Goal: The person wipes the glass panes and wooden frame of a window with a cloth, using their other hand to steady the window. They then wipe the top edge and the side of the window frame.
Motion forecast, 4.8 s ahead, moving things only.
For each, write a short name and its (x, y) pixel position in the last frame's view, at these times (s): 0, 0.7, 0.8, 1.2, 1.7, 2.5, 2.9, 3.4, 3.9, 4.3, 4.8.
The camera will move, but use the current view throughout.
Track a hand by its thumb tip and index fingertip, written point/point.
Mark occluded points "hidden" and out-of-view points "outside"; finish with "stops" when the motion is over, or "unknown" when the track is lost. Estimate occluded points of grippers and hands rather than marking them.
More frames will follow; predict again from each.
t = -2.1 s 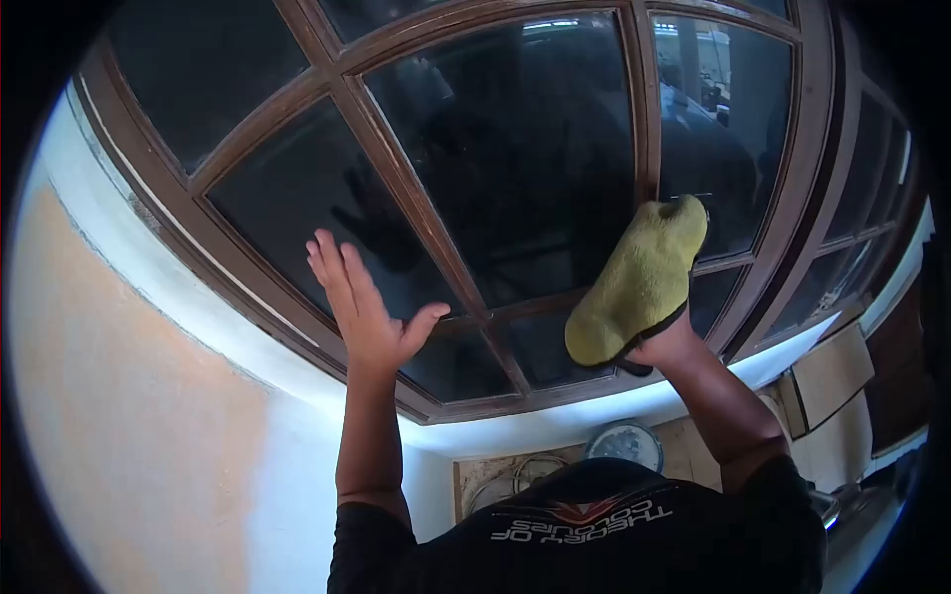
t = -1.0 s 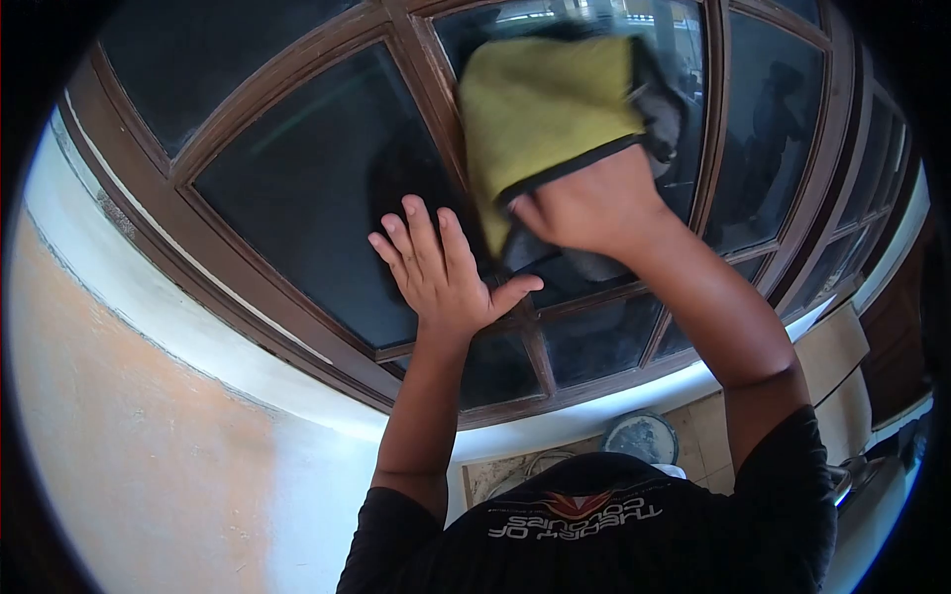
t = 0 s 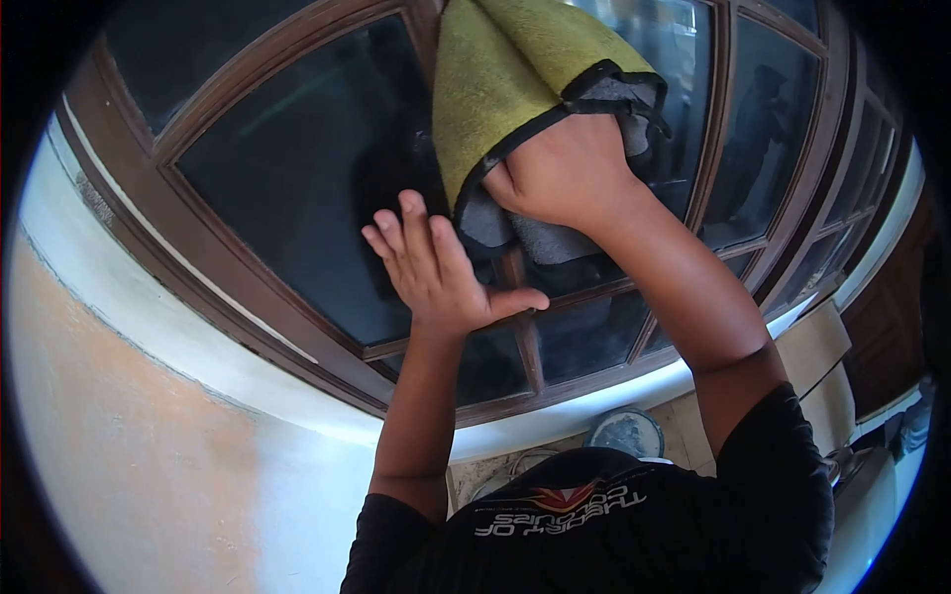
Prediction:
yellow and gray cleaning cloth: (528, 86) (649, 146) (627, 198) (647, 90) (659, 235) (652, 222) (672, 274) (711, 247) (753, 143) (759, 106) (717, 184)
right hand: (491, 155)/(503, 132) (612, 196)/(615, 133) (603, 255)/(590, 209) (619, 161)/(646, 154) (625, 271)/(629, 221) (614, 263)/(619, 207) (635, 297)/(647, 257) (691, 269)/(693, 230) (722, 175)/(734, 118) (732, 135)/(747, 79) (706, 242)/(689, 196)

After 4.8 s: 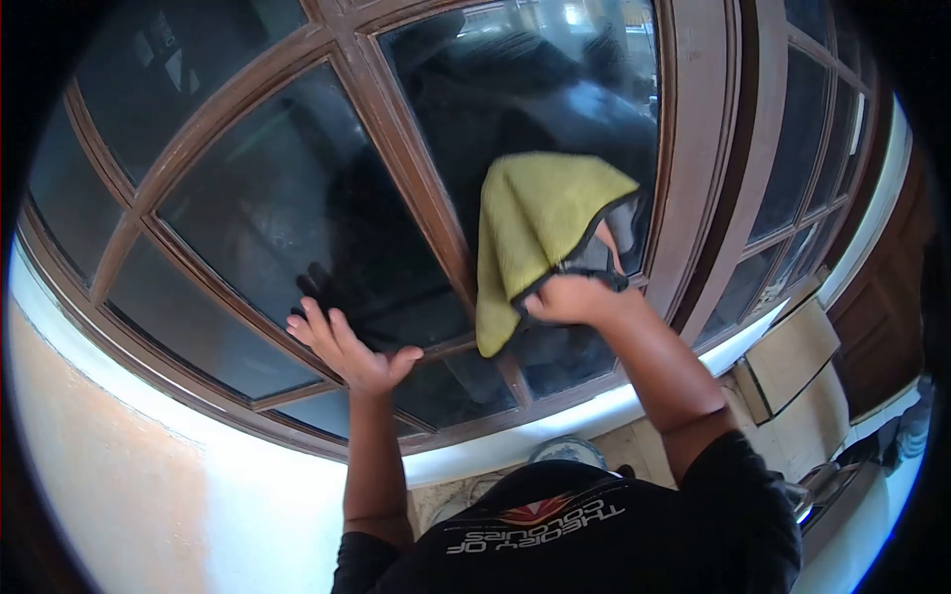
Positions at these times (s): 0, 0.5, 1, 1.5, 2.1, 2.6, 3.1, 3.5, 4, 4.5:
yellow and gray cleaning cloth: (547, 223) (735, 256) (735, 176) (733, 89) outside hidden hidden hidden outside hidden
left hand: (424, 353)/(328, 304) (507, 388)/(416, 355) (565, 430)/(487, 414) (536, 489)/(454, 459) (588, 481)/(520, 447) (715, 396)/(690, 334) unknown
right hand: (525, 299)/(512, 245) (683, 285)/(707, 226) (697, 211)/(710, 143) (729, 108)/(728, 73) outside unknown

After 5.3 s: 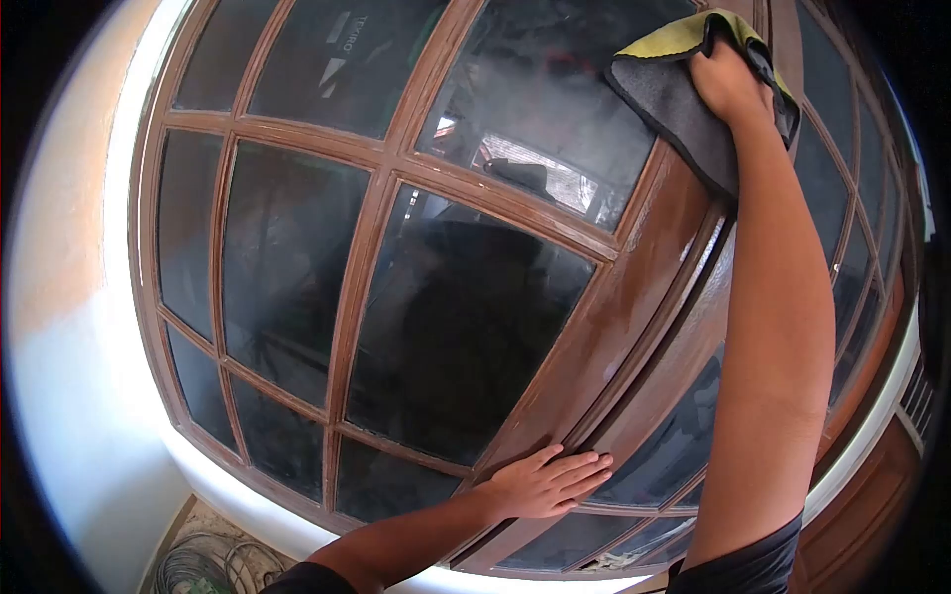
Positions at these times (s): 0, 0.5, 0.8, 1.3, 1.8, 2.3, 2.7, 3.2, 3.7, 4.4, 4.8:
yellow and gray cleaning cloth: (695, 86) (684, 126) (652, 190) (658, 236) (605, 366) (506, 475) (489, 492) (500, 477) (486, 469) (590, 367) (489, 471)
left hand: (581, 505)/(610, 475) (576, 502)/(608, 471) (571, 519)/(606, 486) (629, 298)/(634, 163) (645, 330)/(658, 191) (614, 342)/(660, 219) (620, 334)/(663, 236) unknown
right hand: (701, 52)/(717, 27) (695, 76)/(714, 61) (672, 123)/(679, 113) (677, 190)/(692, 165) (559, 355)/(605, 314) (459, 480)/(492, 439) (491, 487)/(480, 460) (456, 473)/(478, 439) (466, 453)/(485, 431) (537, 364)/(573, 332) (456, 464)/(463, 440)

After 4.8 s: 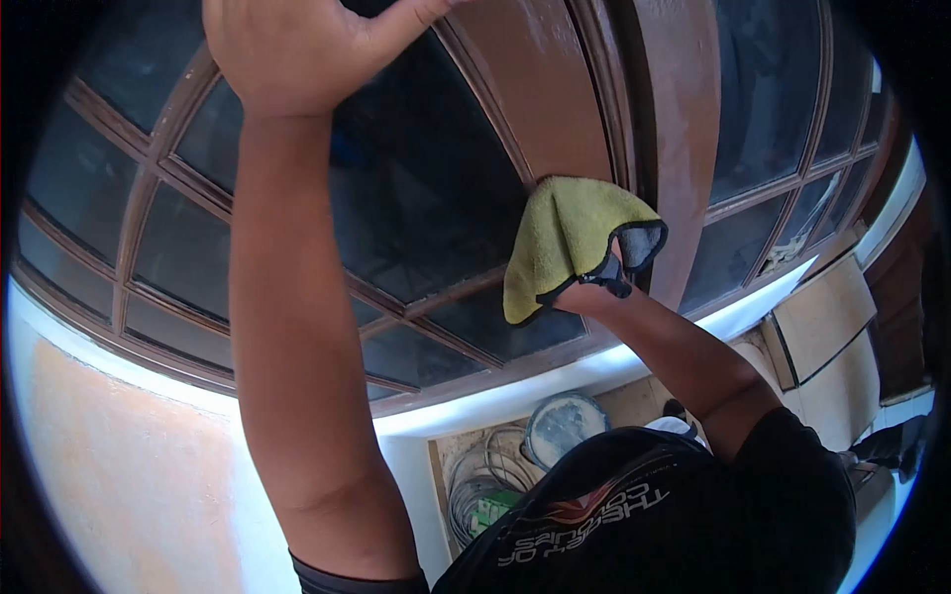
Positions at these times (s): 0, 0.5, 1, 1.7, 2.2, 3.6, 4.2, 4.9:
yellow and gray cleaning cloth: (576, 238) (594, 311) (590, 308) (601, 312) (602, 332) (604, 361) (610, 378) (585, 385)
right hand: (535, 258)/(525, 224) (581, 332)/(572, 295) (566, 337)/(559, 305) (574, 345)/(567, 313) (582, 362)/(576, 328) (583, 385)/(585, 357) (602, 399)/(603, 382) (607, 399)/(599, 381)

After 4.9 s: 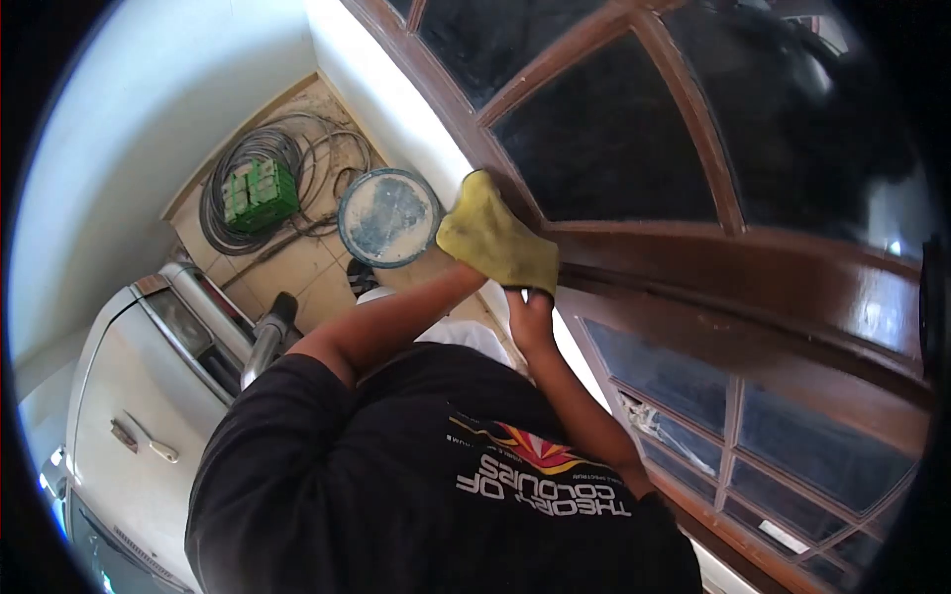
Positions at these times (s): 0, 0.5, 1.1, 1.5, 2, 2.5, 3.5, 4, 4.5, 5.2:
yellow and gray cleaning cloth: (496, 238) (474, 228) (521, 234) (524, 224) (485, 165) (482, 164) (507, 198) (490, 181) (511, 232) (461, 145)
left hand: (510, 248)/(515, 228) (508, 239)/(507, 218) (547, 235)/(535, 212) (557, 228)/(542, 205) (524, 163)/(507, 139) (511, 165)/(497, 142) (531, 192)/(521, 167) (513, 178)/(503, 161) (525, 240)/(524, 229) (474, 137)/(470, 133)
right hand: (502, 277)/(516, 257) (554, 291)/(564, 254) (583, 277)/(602, 217) (579, 270)/(596, 214) (578, 263)/(601, 212) (578, 258)/(606, 209) (571, 257)/(589, 206) (573, 253)/(592, 206) (565, 253)/(596, 204) (560, 251)/(596, 204)

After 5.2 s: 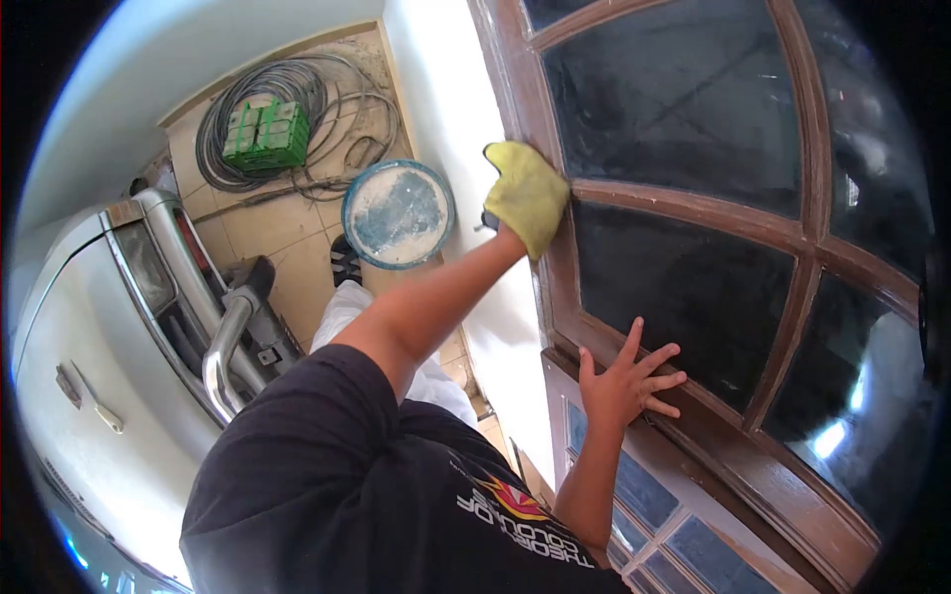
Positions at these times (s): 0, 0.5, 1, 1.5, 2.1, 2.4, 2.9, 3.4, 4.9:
yellow and gray cleaning cloth: (526, 198) (524, 270) (511, 241) (523, 196) (520, 157) (520, 205) (516, 103) (523, 179) (508, 95)
left hand: (545, 197)/(540, 188) (545, 276)/(542, 271) (535, 234)/(534, 231) (564, 179)/(563, 178) (548, 161)/(546, 147) (549, 196)/(540, 187) (540, 87)/(524, 82) (546, 181)/(536, 165) (542, 107)/(543, 98)
right hand: (586, 354)/(636, 322) (584, 354)/(633, 318) (583, 348)/(625, 320) (581, 347)/(640, 320) (581, 341)/(634, 320) (579, 344)/(627, 319) (578, 345)/(625, 320) (575, 346)/(617, 318) (567, 338)/(613, 314)

